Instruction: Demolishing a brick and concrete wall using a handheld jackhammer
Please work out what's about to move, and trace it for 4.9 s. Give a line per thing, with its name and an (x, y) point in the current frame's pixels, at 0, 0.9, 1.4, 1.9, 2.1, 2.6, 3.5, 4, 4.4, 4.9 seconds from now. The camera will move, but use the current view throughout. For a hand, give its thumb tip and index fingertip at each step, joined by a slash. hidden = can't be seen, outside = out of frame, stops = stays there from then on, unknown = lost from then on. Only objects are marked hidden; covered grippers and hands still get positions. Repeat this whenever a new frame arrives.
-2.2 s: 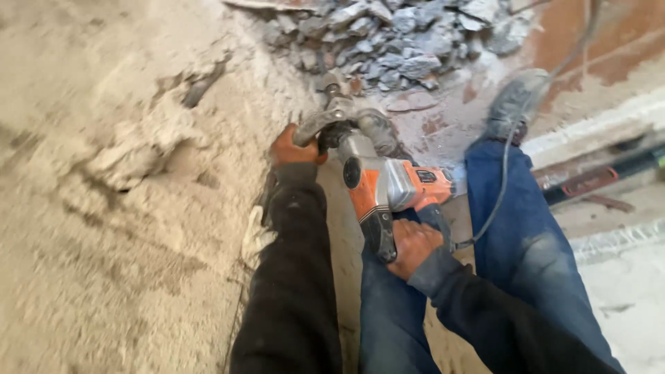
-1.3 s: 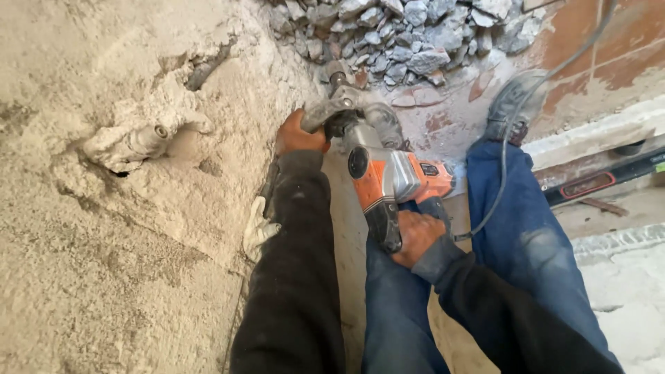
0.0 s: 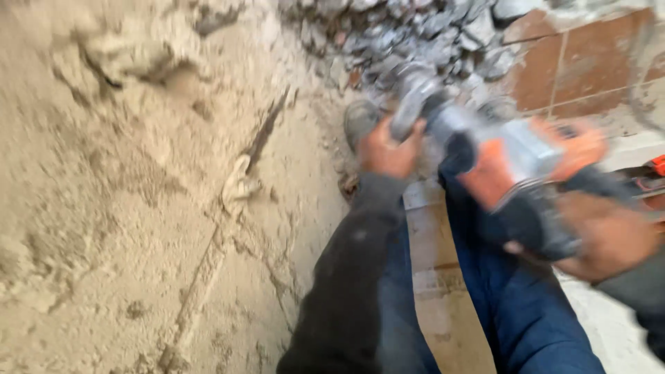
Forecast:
orange and grey jackhammer: (499, 158) (372, 153) (409, 118) (490, 137) (491, 178) (444, 199) (442, 173) (480, 240) (486, 220) (469, 231)
left hand: (425, 122)/(405, 115) (312, 110)/(306, 106) (350, 80)/(329, 68) (394, 118)/(376, 123) (400, 163)/(392, 167) (357, 175)/(345, 173) (355, 160)/(347, 166) (401, 194)/(391, 194) (424, 177)/(408, 173) (413, 168)/(402, 162)

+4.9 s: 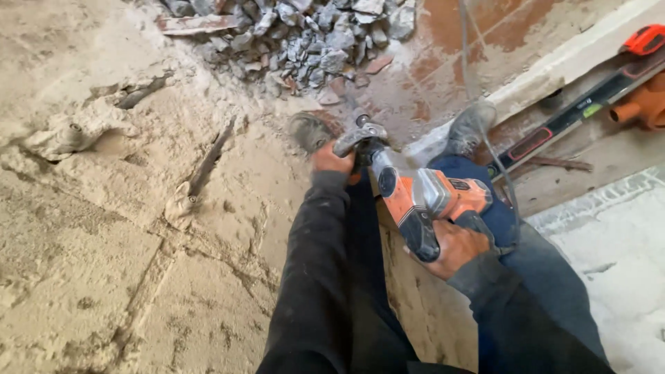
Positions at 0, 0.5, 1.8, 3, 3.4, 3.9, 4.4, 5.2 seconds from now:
orange and grey jackhammer: (412, 189) (411, 191) (407, 197) (417, 189) (419, 181) (428, 163) (431, 154) (389, 177)
left hand: (355, 151)/(345, 149) (357, 143)/(345, 141) (374, 160)/(364, 153) (397, 152)/(383, 146) (402, 138)/(387, 132) (417, 122)/(401, 116) (424, 90)/(417, 83) (341, 142)/(325, 148)
right hand: (412, 249)/(435, 238) (403, 237)/(430, 229) (436, 214)/(445, 219) (459, 222)/(467, 230) (458, 223)/(468, 232) (450, 207)/(466, 208) (446, 185)/(453, 191) (412, 207)/(427, 202)

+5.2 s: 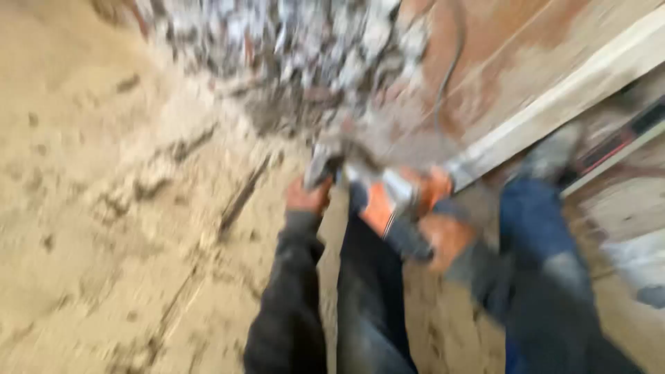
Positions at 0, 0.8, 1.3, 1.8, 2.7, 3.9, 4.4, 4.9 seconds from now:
orange and grey jackhammer: (387, 197) (492, 228) (435, 228) (456, 221) (484, 217) (488, 218) (484, 221) (475, 220)
left hand: (330, 172)/(320, 179) (432, 189)/(414, 189) (377, 179)/(371, 177) (406, 179)/(390, 171) (436, 191)/(420, 185) (442, 196)/(425, 189) stops
right hand: (417, 225)/(436, 217) (496, 305)/(526, 279) (429, 294)/(458, 279) (467, 295)/(493, 285) (510, 278)/(529, 265) (511, 265)/(516, 244) (514, 257)/(518, 245) (505, 264)/(507, 252)

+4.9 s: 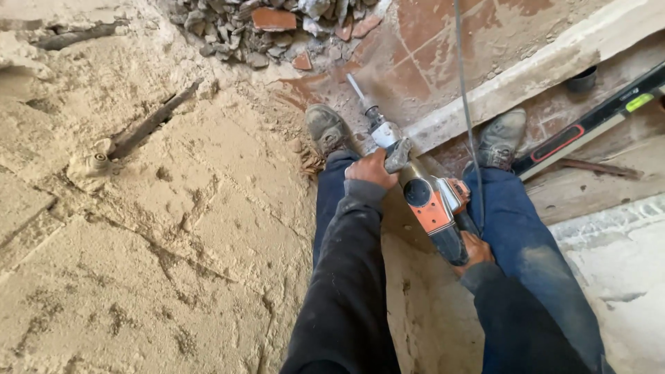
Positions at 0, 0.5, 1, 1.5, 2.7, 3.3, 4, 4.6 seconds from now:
orange and grey jackhammer: (429, 201) (422, 197) (417, 190) (404, 171) (424, 157) (446, 171) (464, 159) (453, 162)
left hand: (398, 171)/(383, 161) (387, 168)/(373, 158) (382, 157)/(367, 143) (367, 140)/(350, 124) (359, 103)/(348, 103) (388, 122)/(371, 118) (414, 123)/(397, 110) (414, 115)/(401, 104)
right hand: (447, 251)/(451, 239) (447, 246)/(451, 229) (437, 249)/(443, 228) (425, 243)/(431, 210) (425, 221)/(463, 228) (451, 233)/(477, 224) (478, 219)/(499, 206) (467, 221)/(486, 205)

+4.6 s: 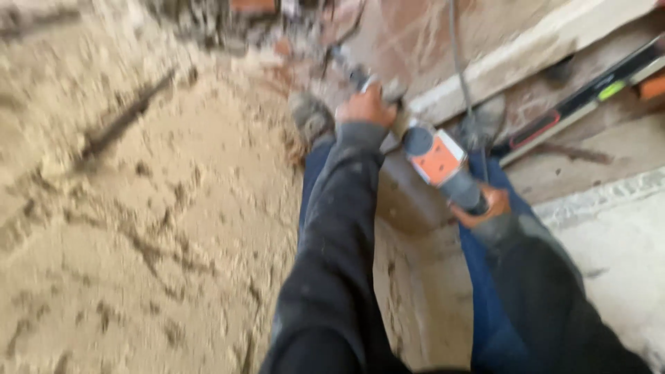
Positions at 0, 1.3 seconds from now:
orange and grey jackhammer: (431, 153) (416, 153)
left hand: (393, 106)/(381, 95) (384, 109)/(368, 99)
right hand: (443, 210)/(461, 195) (428, 210)/(444, 193)

